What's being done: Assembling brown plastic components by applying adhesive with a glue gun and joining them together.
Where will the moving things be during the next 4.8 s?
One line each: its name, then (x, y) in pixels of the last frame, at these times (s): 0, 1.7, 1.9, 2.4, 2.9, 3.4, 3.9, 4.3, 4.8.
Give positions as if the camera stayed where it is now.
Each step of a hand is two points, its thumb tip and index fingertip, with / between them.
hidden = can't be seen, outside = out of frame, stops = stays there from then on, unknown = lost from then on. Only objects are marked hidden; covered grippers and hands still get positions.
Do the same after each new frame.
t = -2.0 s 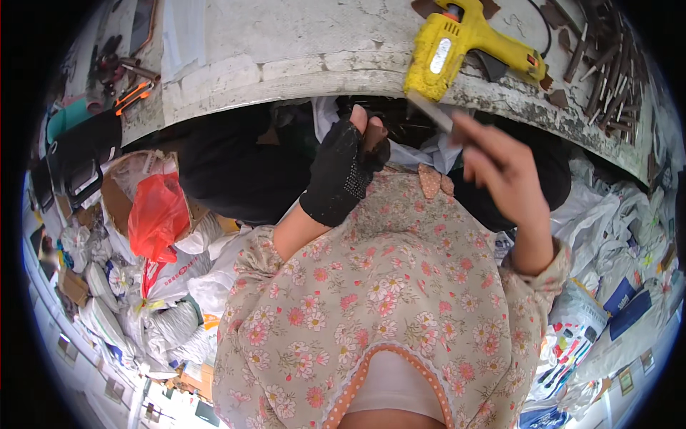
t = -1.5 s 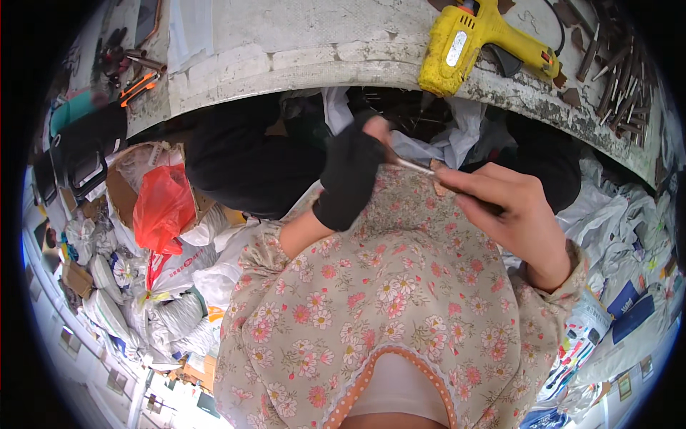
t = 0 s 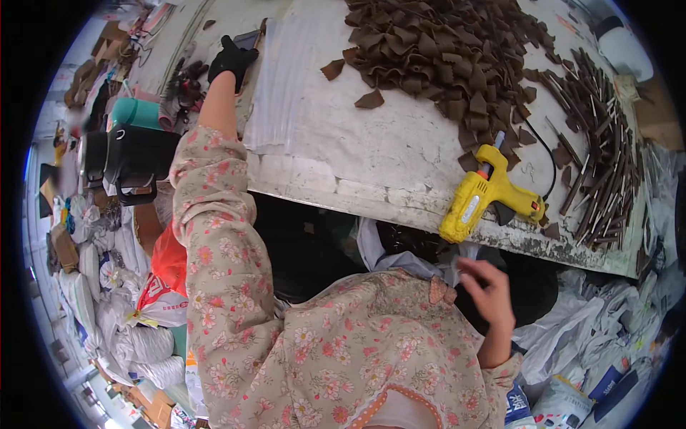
brown brush handle with silver ferrule: hidden (587, 184) (570, 206) (554, 232) (516, 197) (508, 190) (445, 297) (450, 297) (440, 303)
small brown angular piece: (370, 100) (417, 247) (423, 256) (425, 261) (426, 257) (427, 255) (404, 262) (401, 267) (404, 277)
left hand: (257, 51)/(228, 39) (410, 254)/(410, 236) (413, 258)/(413, 250) (420, 261)/(421, 255) (422, 256)/(424, 252) (421, 254)/(422, 249) (401, 236)/(401, 261) (399, 240)/(399, 262) (404, 253)/(404, 269)
right hand: (467, 274)/(465, 259) (589, 193)/(593, 173) (553, 209)/(563, 186) (547, 229)/(550, 206) (501, 213)/(522, 180) (503, 210)/(517, 179) (454, 311)/(447, 288) (458, 311)/(449, 290) (449, 318)/(437, 295)

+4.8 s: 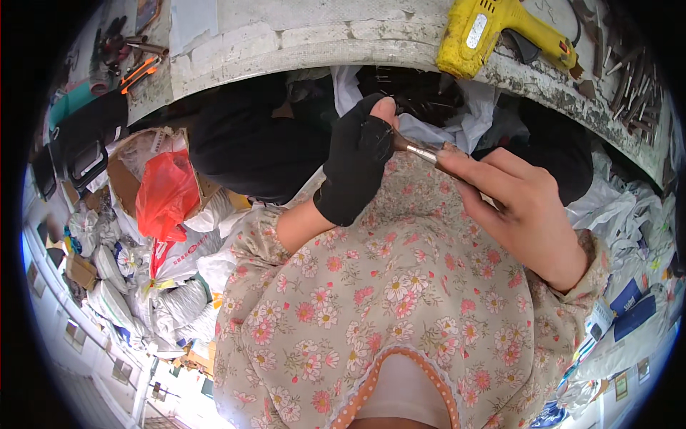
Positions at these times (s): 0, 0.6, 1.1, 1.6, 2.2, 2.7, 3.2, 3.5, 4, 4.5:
brown brush handle with silver ferrule: (456, 172) (416, 103) hidden hidden hidden hidden hidden hidden hidden hidden
brown brush handle with silver ferrule: hidden hidden hidden hidden (530, 38) (534, 39) (469, 159) (473, 178) (449, 161) (413, 107)
small brown angular piece: hidden hidden hidden (347, 37) (428, 119) (429, 114) (402, 123) (412, 146) hidden hidden
left hand: (389, 103)/(396, 129) (351, 30)/(343, 14) outside (337, 52)/(339, 37) (421, 121)/(418, 108) (417, 112)/(418, 106) (390, 85)/(398, 121) (405, 106)/(408, 130) (408, 145)/(408, 134) outside
right hand: (471, 196)/(450, 160) (416, 119)/(411, 103) (483, 142)/(470, 123) (592, 37)/(603, 43) (518, 58)/(545, 22) (527, 56)/(543, 22) (488, 186)/(477, 151) (489, 198)/(470, 168) (451, 171)/(439, 144) (413, 119)/(408, 108)

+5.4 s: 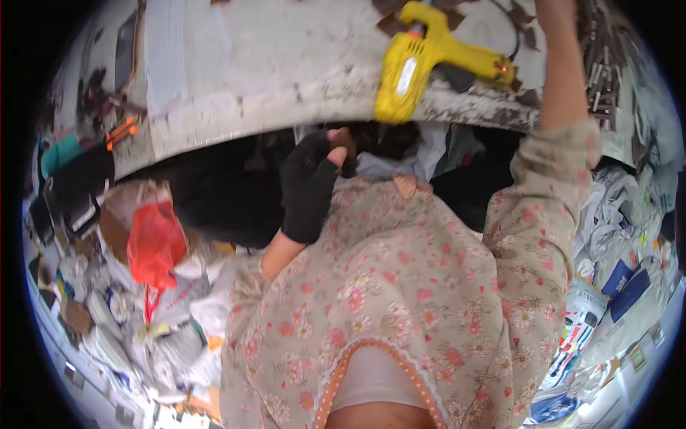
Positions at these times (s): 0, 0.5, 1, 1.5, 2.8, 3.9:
brown brush handle with silver ferrule: hidden (469, 67) (469, 64) (410, 188) (370, 145) hidden
small brown angular piece: (344, 144) (375, 160) (376, 152) (349, 162) hidden hidden
left hand: (338, 150)/(336, 133) (368, 162)/(371, 152) (369, 153)/(373, 146) (332, 135)/(344, 158) (312, 110)/(311, 96) (365, 163)/(364, 153)
right hand: outside (460, 87)/(481, 43) (465, 83)/(476, 43) (430, 206)/(412, 176) (374, 156)/(369, 145) outside

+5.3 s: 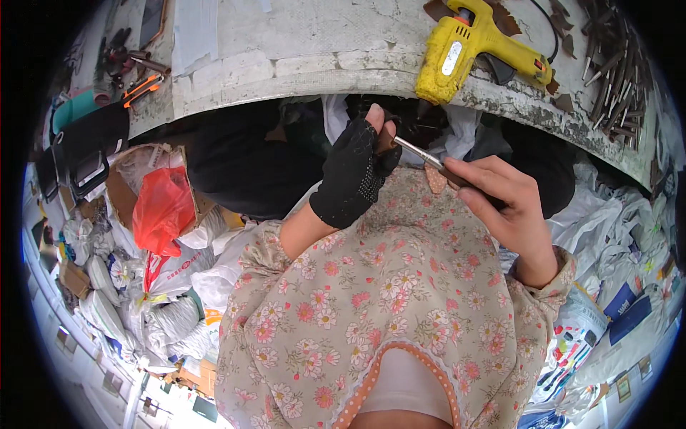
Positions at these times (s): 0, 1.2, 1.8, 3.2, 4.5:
brown brush handle with silver ferrule: (448, 172) (391, 120) hidden hidden hidden
brown brush handle with silver ferrule: hidden hidden (588, 61) (501, 54) (412, 158)
small brown angular piece: hidden hidden (351, 1) (405, 135) hidden
left hand: (371, 107)/(380, 122) (363, 8)/outside (347, 15)/outside (393, 129)/(396, 126) (373, 151)/(374, 134)
right hand: (467, 193)/(453, 161) (395, 123)/(391, 114) (594, 58)/(593, 50) (499, 79)/(509, 40) (415, 165)/(405, 145)

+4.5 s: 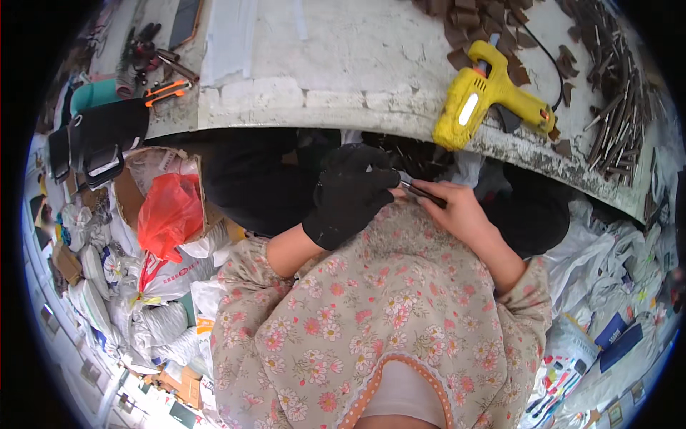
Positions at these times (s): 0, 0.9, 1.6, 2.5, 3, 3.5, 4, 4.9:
brown brush handle with silver ferrule: hidden (596, 115) (522, 107) (456, 211) (450, 212) (435, 209) (443, 216) hidden
small brown angular piece: hidden (368, 85) (424, 170) (400, 175) (398, 180) (386, 182) (386, 190) hidden
left hand: (390, 185)/(393, 171) (362, 79)/(360, 69) (415, 172)/(415, 160) (386, 141)/(395, 169) (390, 147)/(396, 168) (378, 151)/(385, 173) (387, 165)/(390, 183) outside
right hand: (425, 200)/(417, 181) (601, 123)/(603, 111) (505, 123)/(529, 85) (467, 231)/(457, 194) (464, 235)/(449, 205) (443, 225)/(423, 199) (448, 232)/(431, 205) (433, 189)/(425, 174)

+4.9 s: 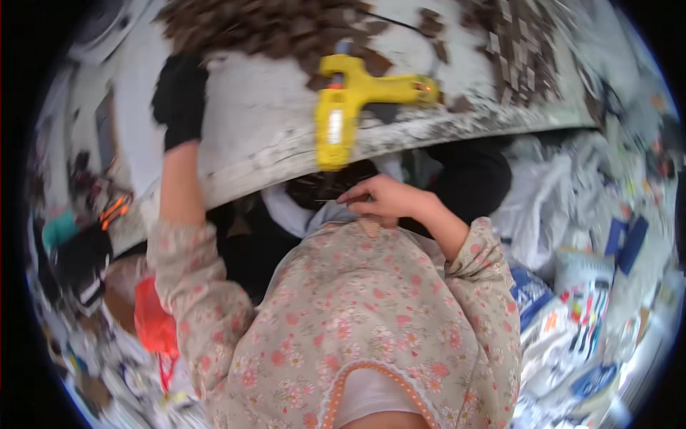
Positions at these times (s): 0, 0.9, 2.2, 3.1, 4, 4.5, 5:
brown brush handle with silver ferrule: hidden (476, 81) (360, 226) (357, 233) hidden hidden hidden
small brown angular piece: hidden (286, 173) (310, 213) hidden hidden hidden hidden
brown brush handle with silver ferrule: hidden hidden hidden hidden (485, 80) (482, 58) (473, 86)
small brown angular piece: hidden hidden hidden hidden (210, 107) (323, 204) (335, 198)
left hand: (204, 70)/(197, 61) (283, 178)/(275, 167) (286, 189)/(306, 207) (323, 237)/(318, 230) (213, 110)/(211, 101) (316, 210)/(319, 200) (331, 205)/(328, 195)
right hand: (357, 206)/(346, 196) (462, 81)/(470, 62) (381, 234)/(355, 212) (365, 240)/(346, 222) (467, 82)/(466, 75) (509, 61)/(502, 46) (480, 97)/(481, 65)

